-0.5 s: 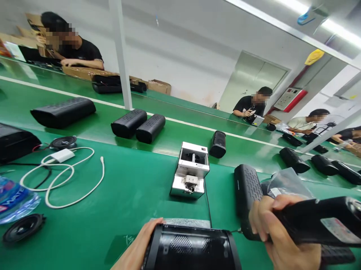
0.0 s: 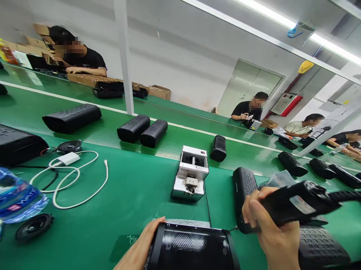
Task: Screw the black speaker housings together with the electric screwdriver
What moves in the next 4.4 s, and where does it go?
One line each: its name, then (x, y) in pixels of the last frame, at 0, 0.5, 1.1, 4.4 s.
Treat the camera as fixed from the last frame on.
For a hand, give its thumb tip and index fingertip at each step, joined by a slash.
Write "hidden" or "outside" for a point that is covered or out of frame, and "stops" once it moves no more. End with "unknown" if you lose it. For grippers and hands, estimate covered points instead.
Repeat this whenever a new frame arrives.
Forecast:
black electric screwdriver: (285, 206) (227, 180) (220, 164) hidden
right hand: (249, 200)/(258, 201) (220, 159)/(234, 155) (208, 153)/(215, 151) unknown

